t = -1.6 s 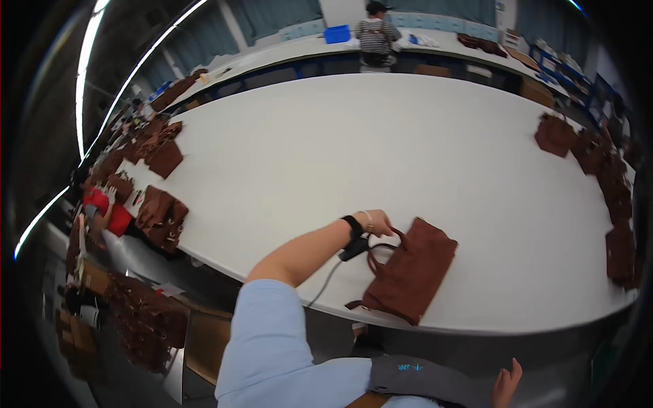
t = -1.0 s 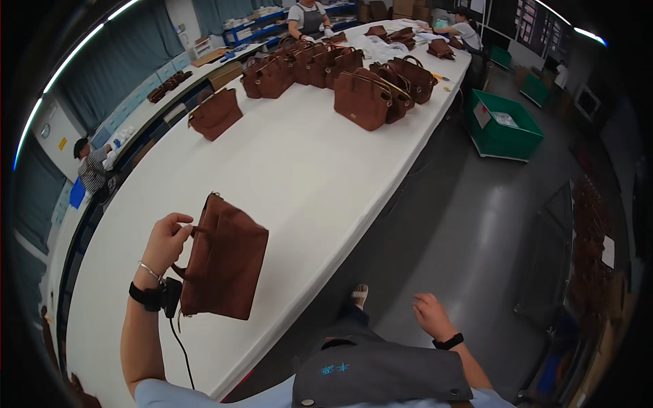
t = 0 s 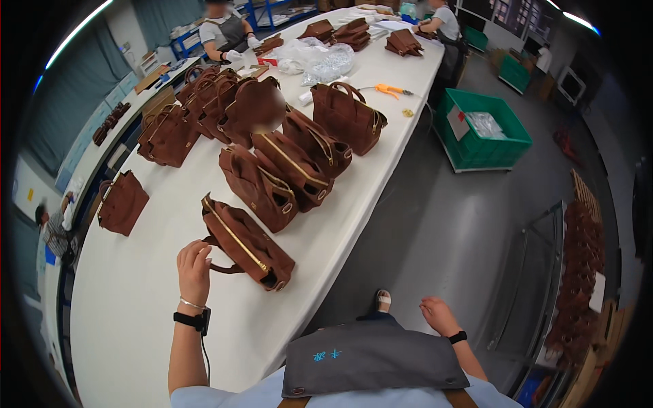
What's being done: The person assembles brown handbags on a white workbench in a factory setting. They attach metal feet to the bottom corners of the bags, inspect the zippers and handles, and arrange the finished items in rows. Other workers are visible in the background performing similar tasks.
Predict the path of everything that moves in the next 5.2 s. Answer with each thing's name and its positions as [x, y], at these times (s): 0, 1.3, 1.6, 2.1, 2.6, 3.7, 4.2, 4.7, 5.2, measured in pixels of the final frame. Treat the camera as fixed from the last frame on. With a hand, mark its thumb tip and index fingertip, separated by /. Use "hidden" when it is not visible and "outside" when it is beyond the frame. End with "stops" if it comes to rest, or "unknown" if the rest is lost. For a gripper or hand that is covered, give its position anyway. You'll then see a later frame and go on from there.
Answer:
brown handbag: [248, 245] [269, 225] stops
brown handbag: [349, 116] [350, 104] [365, 122] [370, 131] [366, 137] [373, 88] [377, 83] [380, 85] [369, 113]
left hand: [209, 260]/[210, 250] [384, 102]/[378, 100] [395, 112]/[387, 104] [375, 128]/[358, 115] [373, 126]/[359, 118] [378, 107]/[354, 112] [378, 107]/[355, 115] [382, 111]/[363, 117] [385, 122]/[371, 128]
right hand: [424, 308]/[423, 306] [339, 93]/[324, 92] [352, 95]/[337, 102] [375, 85]/[365, 95] [383, 91]/[377, 94] [404, 60]/[387, 49] [401, 48]/[398, 37] [402, 50]/[398, 40] [387, 29]/[389, 23]

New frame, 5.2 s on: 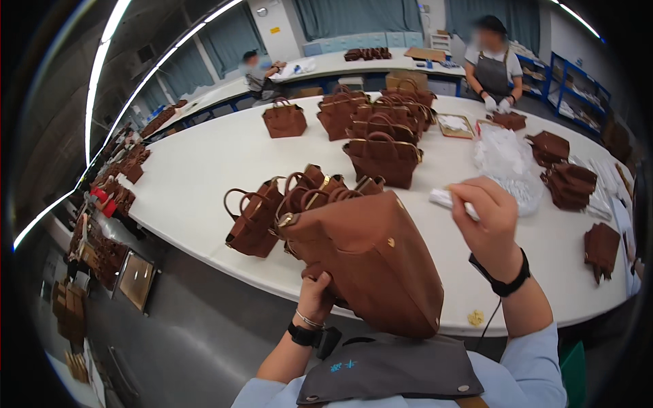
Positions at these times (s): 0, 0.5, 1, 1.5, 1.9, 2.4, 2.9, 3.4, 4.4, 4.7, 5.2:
brown handbag: [367, 260] [376, 263] [377, 270] [373, 269] [367, 270] [350, 260] [377, 266] [395, 264] [378, 259] [376, 257] [299, 95]
left hand: [324, 274]/[329, 266] [330, 279]/[336, 267] [337, 279]/[345, 263] [332, 277]/[341, 268] [324, 274]/[335, 264] [310, 273]/[325, 266] [319, 278]/[331, 273] [329, 268]/[345, 263] [327, 266]/[343, 261] [321, 260]/[338, 254] [235, 110]/[229, 98]
right hand: [455, 199]/[455, 190] [419, 227]/[417, 214] [437, 221]/[430, 205] [464, 206]/[462, 199] [468, 222]/[467, 216] [458, 285]/[460, 281] [461, 313]/[463, 306] [468, 314]/[469, 306] [489, 353]/[488, 349] [481, 314]/[482, 314] [470, 332]/[471, 329]

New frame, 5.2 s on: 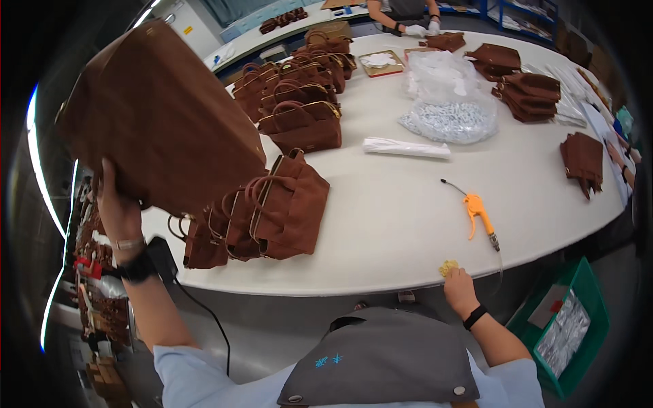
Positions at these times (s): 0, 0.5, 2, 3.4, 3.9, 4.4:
brown handbag: [161, 117] [179, 113] [233, 139] stops
brown handbag: [293, 206] [293, 206] [292, 209] [333, 249] [318, 206] [342, 226]
left hand: [112, 167]/[110, 153] [163, 108]/[155, 107] [270, 200]/[260, 194] [324, 251]/[329, 228] [270, 233]/[283, 208] [292, 244]/[303, 220]
right hand: [450, 283]/[450, 279] [464, 270]/[465, 255] [419, 261]/[413, 253] [430, 276]/[427, 272] [404, 240]/[404, 216] [406, 214]/[407, 196]

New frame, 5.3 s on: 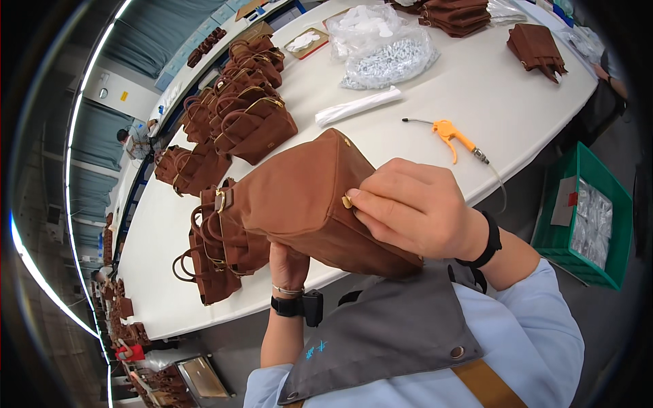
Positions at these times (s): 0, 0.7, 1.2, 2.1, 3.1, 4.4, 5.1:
brown handbag: [318, 206] [320, 212] [323, 215] [320, 219] [328, 217] [165, 179] [202, 183]
left hand: [274, 245]/[286, 217] [265, 250]/[284, 225] [258, 248]/[282, 225] [260, 255]/[280, 234] [261, 248]/[282, 229] [162, 174]/[157, 174] [196, 180]/[194, 180]
right hand: [372, 205]/[364, 194] [414, 192]/[411, 186] [415, 226]/[415, 224] [427, 211]/[428, 220] [444, 261]/[441, 260] [448, 188]/[445, 176] [425, 201]/[418, 192]

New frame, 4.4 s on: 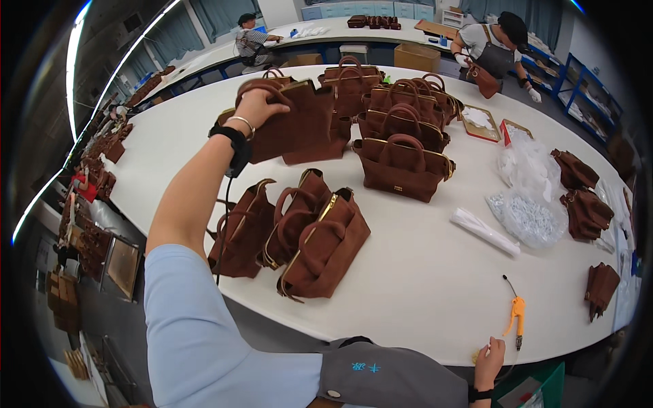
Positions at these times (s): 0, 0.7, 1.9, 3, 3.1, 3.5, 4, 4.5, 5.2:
brown handbag: [286, 120] [312, 157] stops
brown handbag: [324, 247] [324, 247] [419, 311] [418, 318] [418, 318] [421, 317] [421, 316] [414, 314] [403, 308]
left hand: [286, 111]/[278, 102] [307, 147]/[301, 143] [430, 360]/[417, 347] [452, 312]/[449, 298] [452, 311]/[449, 298] [452, 304]/[446, 295] [454, 303]/[451, 294] [447, 305]/[433, 308] [324, 282]/[314, 285]
right hand: [488, 349]/[493, 340] [475, 354]/[478, 345] [461, 322]/[459, 321] [463, 308]/[456, 319] stops

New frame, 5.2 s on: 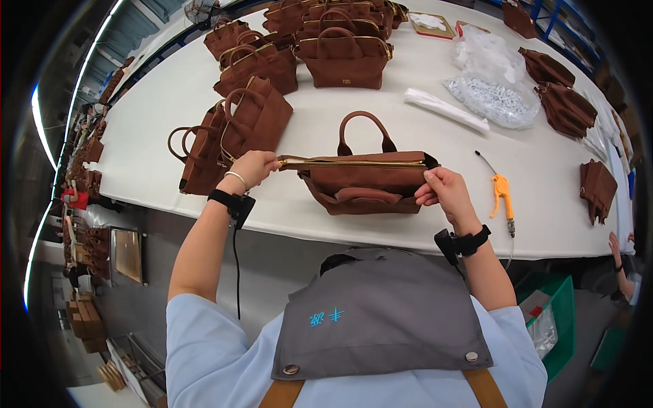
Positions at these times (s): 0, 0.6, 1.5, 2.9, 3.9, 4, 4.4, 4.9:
brown handbag: [365, 184] [370, 178] [381, 133] [416, 175] [385, 164] [384, 165] [388, 166] [366, 155]
left hand: [278, 163]/[271, 171] [391, 200]/[382, 148] [329, 140]/[330, 118] [341, 172]/[351, 140] [304, 158]/[320, 145] [304, 158]/[319, 144] [309, 157]/[324, 144] [302, 150]/[314, 140]
right hand: [428, 172]/[422, 180] [432, 178]/[424, 180] [472, 176]/[478, 160] [492, 156]/[499, 149] [460, 223]/[463, 219] [458, 228]/[461, 224] [454, 233]/[459, 234] [461, 255]/[464, 249]

